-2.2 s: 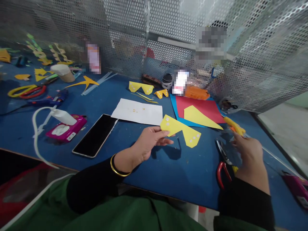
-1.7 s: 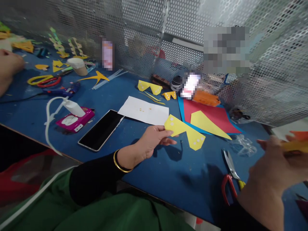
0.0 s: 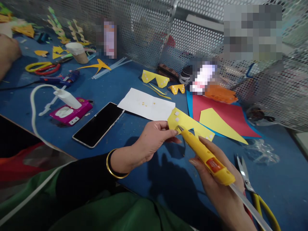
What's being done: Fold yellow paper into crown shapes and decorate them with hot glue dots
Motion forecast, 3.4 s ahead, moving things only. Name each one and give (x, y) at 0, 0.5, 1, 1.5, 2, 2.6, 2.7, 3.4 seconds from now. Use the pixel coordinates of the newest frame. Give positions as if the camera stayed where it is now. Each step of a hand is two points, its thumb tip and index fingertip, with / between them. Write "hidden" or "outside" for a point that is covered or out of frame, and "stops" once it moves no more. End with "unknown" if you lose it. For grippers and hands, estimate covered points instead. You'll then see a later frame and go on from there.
yellow hot glue gun: (208, 157) (207, 158) (207, 159) (207, 158) (207, 158) (206, 157) (206, 158) (216, 161)

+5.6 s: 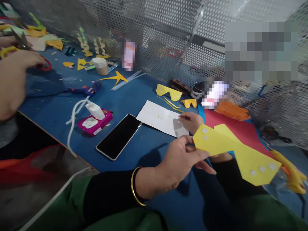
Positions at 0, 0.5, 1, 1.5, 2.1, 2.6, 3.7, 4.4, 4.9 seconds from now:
yellow paper glasses cutout with white dots: (236, 149) (232, 149) (224, 143) (225, 151) (223, 156) (222, 157) (222, 149) (219, 147) (220, 146)
tiny pale paper decoration: hidden (170, 117) (189, 113) (268, 141) (220, 155) (220, 156) (221, 153) (207, 153) (209, 153)
left hand: (213, 152)/(205, 144) (212, 157)/(205, 148) (206, 149)/(200, 142) (208, 153)/(202, 146) (210, 160)/(203, 151) (212, 164)/(210, 159) (208, 155)/(212, 155) (207, 157)/(210, 158) (209, 155)/(210, 156)
right hand: (180, 116)/(180, 112) (171, 117)/(172, 118) (187, 112)/(189, 111) (266, 136)/(269, 137) (221, 155)/(220, 159) (221, 156)/(221, 162) (228, 153)/(226, 155) (211, 154)/(210, 153) (217, 154)/(217, 156)

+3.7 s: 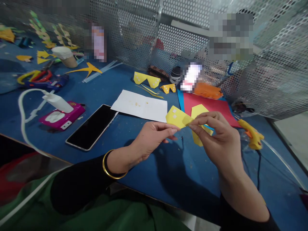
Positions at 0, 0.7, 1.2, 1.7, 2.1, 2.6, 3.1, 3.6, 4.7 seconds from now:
yellow paper glasses cutout with white dots: (187, 122) (185, 120) (185, 120) (187, 121) (190, 125) (188, 127) (183, 121) (182, 121) (187, 133)
tiny pale paper decoration: (187, 125) (176, 128) (178, 128) (188, 125) (190, 127) (189, 128) (178, 128) (177, 128) hidden
left hand: (177, 130)/(180, 130) (176, 132)/(178, 132) (177, 130)/(179, 130) (179, 132)/(181, 131) (179, 131)/(171, 130) (178, 132)/(178, 132) (176, 129)/(177, 129) (178, 129)/(179, 130) (177, 133)/(179, 132)
right hand: (192, 124)/(190, 126) (179, 128)/(178, 128) (184, 127)/(185, 129) (190, 124)/(191, 128) (192, 125)/(194, 130) (191, 127)/(192, 131) (181, 127)/(183, 130) (181, 127)/(183, 131) (192, 127)/(188, 122)

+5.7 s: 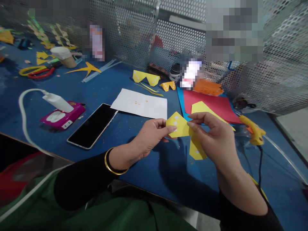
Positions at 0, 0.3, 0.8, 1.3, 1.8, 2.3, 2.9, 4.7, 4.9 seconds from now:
yellow paper glasses cutout with white dots: (187, 130) (184, 128) (182, 125) (173, 120) (180, 121) (108, 53) (90, 65) stops
left hand: (178, 127)/(176, 130) (176, 127)/(176, 127) (176, 118)/(172, 124) (167, 116)/(166, 117) (174, 122)/(165, 120) (180, 146)/(176, 142) (186, 152)/(175, 154) (188, 143)/(185, 146) (188, 143)/(185, 146)
right hand: (191, 123)/(189, 118) (190, 122)/(187, 120) (189, 118)/(189, 124) (205, 110)/(198, 113) (193, 118)/(192, 122) (115, 36)/(131, 46) (181, 134)/(177, 132) unknown

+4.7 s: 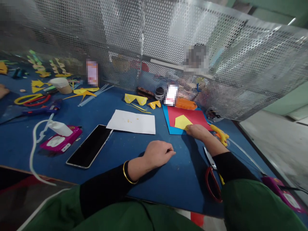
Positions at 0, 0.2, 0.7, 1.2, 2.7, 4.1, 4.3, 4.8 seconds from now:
kite-shaped yellow paper sheet: hidden (185, 122) (179, 136) (179, 144) (173, 169) (169, 158) stops
left hand: (174, 152)/(172, 155) (174, 152)/(172, 155) (170, 133)/(170, 132) (169, 136)/(169, 137) (149, 166)/(153, 168) (152, 170)/(151, 171) (152, 171)/(150, 170) (152, 166)/(150, 171)

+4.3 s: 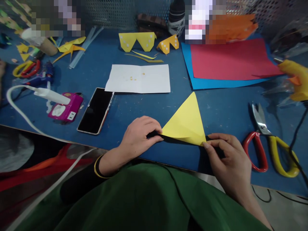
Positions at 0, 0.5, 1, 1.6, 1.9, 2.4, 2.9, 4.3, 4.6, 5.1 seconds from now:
left hand: (164, 136)/(161, 135) (164, 131)/(161, 136) (161, 131)/(158, 136) (161, 131)/(157, 134) (171, 138)/(175, 136) (188, 171)/(185, 138) (180, 161)/(182, 138) (161, 133)/(165, 133) (162, 133)/(165, 133) (164, 134)/(164, 135)
right hand: (206, 142)/(206, 146) (205, 141)/(206, 145) (206, 140)/(209, 147) (204, 140)/(209, 146) (205, 140)/(208, 146) (206, 141)/(208, 142) (180, 158)/(185, 141) (209, 151)/(201, 143) (209, 146)/(209, 136) (206, 146)/(207, 139)

